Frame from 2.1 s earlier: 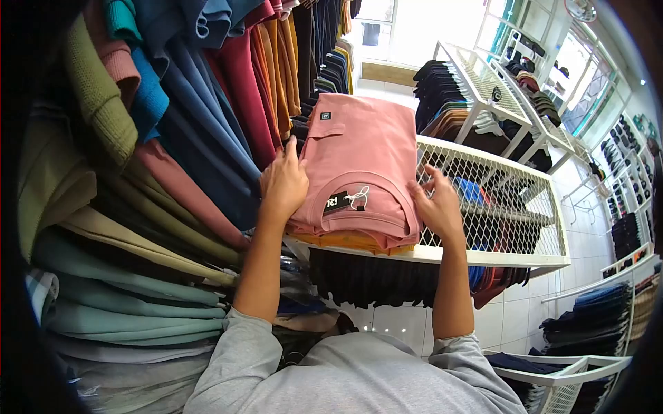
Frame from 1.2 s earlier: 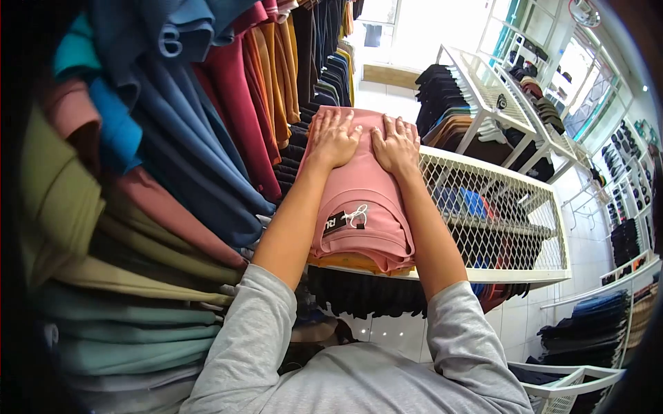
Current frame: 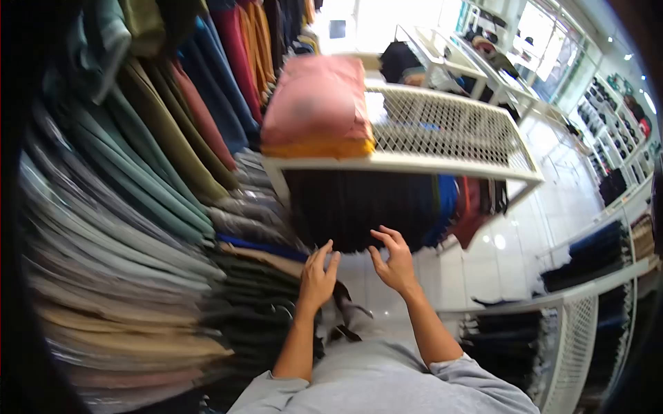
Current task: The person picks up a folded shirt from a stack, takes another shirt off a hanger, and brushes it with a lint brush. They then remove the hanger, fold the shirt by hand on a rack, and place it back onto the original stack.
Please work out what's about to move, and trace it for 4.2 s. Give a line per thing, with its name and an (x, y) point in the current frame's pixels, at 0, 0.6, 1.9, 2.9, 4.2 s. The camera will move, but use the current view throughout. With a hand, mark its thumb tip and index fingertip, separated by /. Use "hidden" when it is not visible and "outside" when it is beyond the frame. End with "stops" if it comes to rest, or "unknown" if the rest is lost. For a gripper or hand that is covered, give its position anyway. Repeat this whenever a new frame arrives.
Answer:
dusty pink T-shirt with white chest logos: (468, 228) (468, 228) (475, 207) (474, 230) (517, 409)
black hanger with metal hook: hidden hidden hidden (488, 200) (563, 408)
left hand: (337, 254)/(329, 241) (428, 290)/(423, 279) (482, 210)/(485, 197) (482, 216)/(484, 202) (559, 400)/(579, 393)
right hand: (374, 246)/(377, 229) (464, 272)/(463, 266) (486, 198)/(484, 197) (489, 229)/(487, 227) outside

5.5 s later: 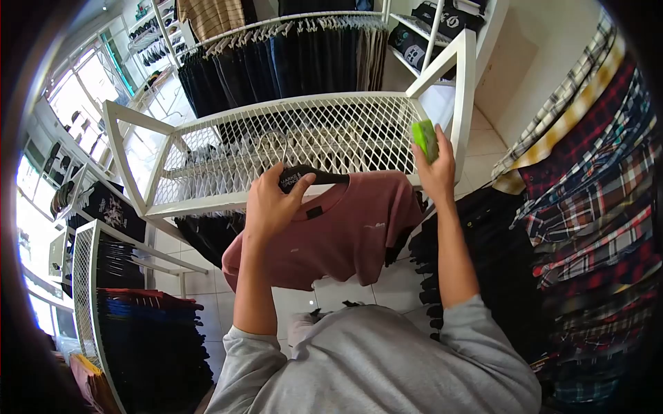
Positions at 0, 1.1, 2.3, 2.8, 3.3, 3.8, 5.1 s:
dusty pink T-shirt with white chest logos: (326, 238) (237, 273) (209, 294) (205, 298) (208, 307) (209, 318) (217, 322)
black hanger with metal hook: (298, 177) (205, 211) (175, 231) (170, 242) (175, 252) (177, 261) (189, 279)
green lint brush: (425, 140) (223, 286) (218, 291) (335, 242) (323, 270) (256, 292) (289, 294)
left hand: (311, 176)/(294, 184) (207, 213)/(205, 213) (178, 237)/(181, 233) (172, 246)/(177, 246) (178, 258)/(180, 248) (182, 266)/(184, 258) (192, 288)/(195, 288)
right hand: (416, 147)/(435, 126) (243, 285)/(242, 263) (241, 291)/(234, 270) (321, 235)/(372, 224) (316, 260)/(362, 254) (261, 280)/(295, 263) (288, 284)/(329, 265)

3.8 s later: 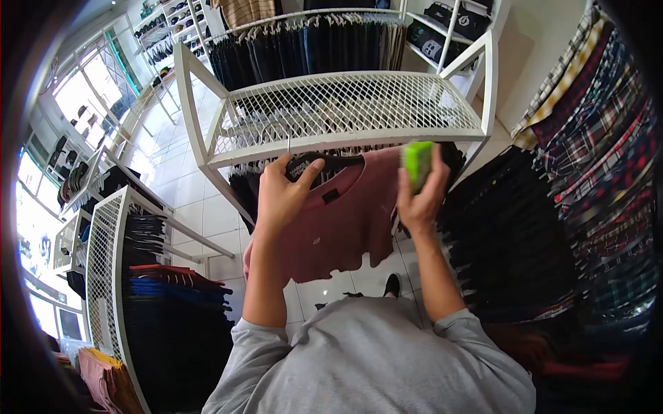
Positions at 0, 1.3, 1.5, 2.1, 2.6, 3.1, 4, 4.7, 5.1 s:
dusty pink T-shirt with white chest logos: (334, 226) (344, 229) (341, 235) (315, 228) (304, 217) (309, 211) (376, 208) (486, 226) (509, 222)
black hanger with metal hook: (306, 165) (316, 184) (325, 196) (315, 228) (306, 231) (313, 229) (386, 230) (496, 195) (525, 173)
green lint brush: (417, 164) (432, 171) (410, 170) (414, 175) (413, 165) (433, 166) (490, 188) (526, 210) (534, 225)
left hand: (320, 164)/(308, 167) (324, 189)/(316, 198) (337, 200)/(328, 201) (307, 242)/(323, 215) (297, 243)/(319, 220) (299, 239)/(323, 218) (371, 242)/(401, 219) (501, 206)/(496, 189) (528, 173)/(509, 156)
right hand: (402, 170)/(437, 146) (418, 176)/(451, 155) (397, 177)/(424, 154) (410, 177)/(423, 161) (405, 167)/(415, 150) (428, 170)/(439, 153) (482, 193)/(493, 179) (532, 211)/(520, 197) (527, 242)/(524, 221)

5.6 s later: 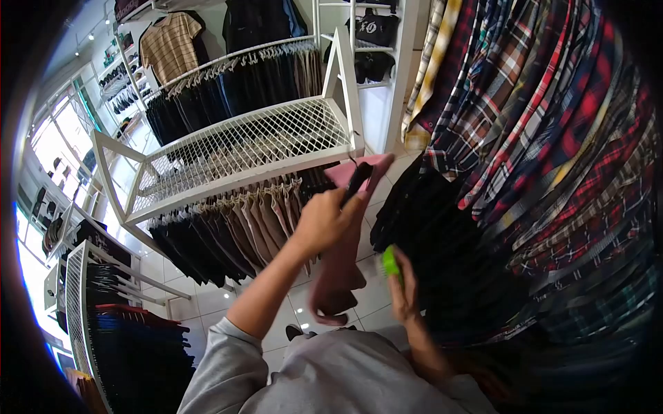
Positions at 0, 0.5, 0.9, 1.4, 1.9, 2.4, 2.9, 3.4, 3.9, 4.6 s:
dusty pink T-shirt with white chest logos: (340, 259) (327, 243) (320, 221) (294, 252) (293, 272) (293, 271) (294, 265) (282, 272) (265, 261) (271, 252)
black hanger with metal hook: (358, 179) (307, 182) (281, 159) (267, 204) (275, 231) (262, 244) (263, 249) (280, 264) (285, 273) (286, 273)
green lint brush: (392, 264) (405, 192) (274, 262) (385, 203) (384, 217) (379, 221) (382, 211) (377, 209) (364, 210) (361, 214)
left hand: (362, 197)/(348, 204) (294, 177)/(292, 211) (270, 158)/(273, 188) (252, 205)/(261, 236) (266, 236)/(270, 255) (261, 252)/(261, 256) (257, 256)/(254, 257) (270, 284)/(279, 249) (281, 287)/(296, 266) (277, 280)/(295, 266)
right hand: (388, 278)/(393, 251) (393, 194)/(419, 180) (288, 267)/(281, 240) (369, 205)/(403, 188) (369, 221)/(400, 202) (369, 225)/(395, 202) (372, 216)/(401, 192) (374, 211)/(387, 191) (362, 216)/(369, 193) (360, 223)/(363, 200)

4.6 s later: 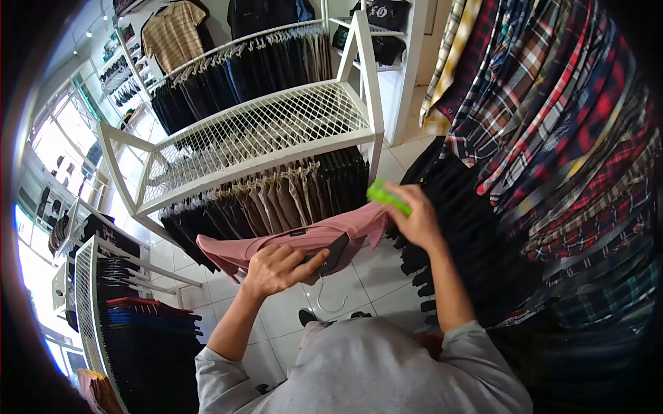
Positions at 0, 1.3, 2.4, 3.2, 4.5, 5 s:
dusty pink T-shirt with white chest logos: (300, 238) (245, 205) (254, 241) (223, 314) (209, 152) (233, 148)
black hanger with metal hook: (316, 259) (220, 156) (225, 217) (164, 266) (202, 89) (227, 97)
green lint brush: (388, 198) (347, 136) (335, 117) stops
left hand: (306, 266)/(326, 251) (210, 158)/(219, 159) (232, 222)/(224, 220) (176, 287)/(167, 280) (143, 151)/(136, 155) (192, 110)/(187, 122)
right hand: (387, 207)/(389, 185) (338, 141)/(363, 127) (287, 200)/(288, 201) (225, 276)/(219, 264) (262, 101)/(270, 98) (255, 94)/(263, 94)

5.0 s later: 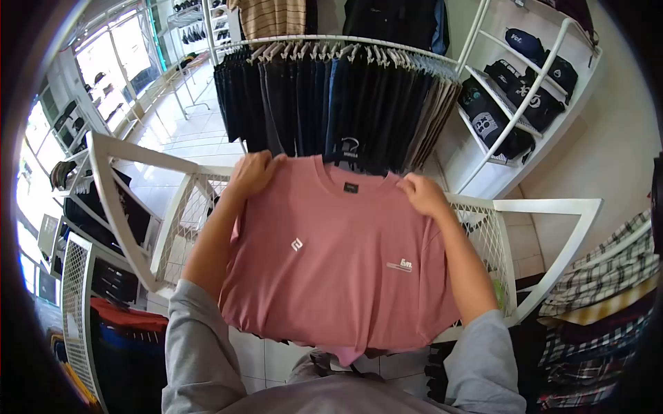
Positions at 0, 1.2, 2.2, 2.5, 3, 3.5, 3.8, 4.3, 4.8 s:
dusty pink T-shirt with white chest logos: (340, 264) (318, 251) (321, 260) (319, 257) (318, 258) (325, 261) (331, 262) (336, 251) (327, 255)
black hanger with metal hook: (350, 162) (342, 170) (336, 178) (338, 179) (335, 176) hidden hidden hidden hidden
left hand: (282, 155)/(266, 167) (275, 139)/(266, 150) (277, 156)/(267, 164) (277, 156)/(269, 164) (274, 152)/(268, 160) (276, 153)/(269, 161) (277, 153)/(270, 159) (271, 140)/(265, 150) (292, 221)/(286, 215)
right hand: (397, 182)/(406, 184) (353, 181)/(350, 162) (339, 154)/(347, 147) (333, 153)/(332, 150) (333, 179)/(327, 175) (364, 180)/(370, 176) (421, 213)/(430, 211) (444, 173)/(441, 177) (382, 207)/(391, 197)

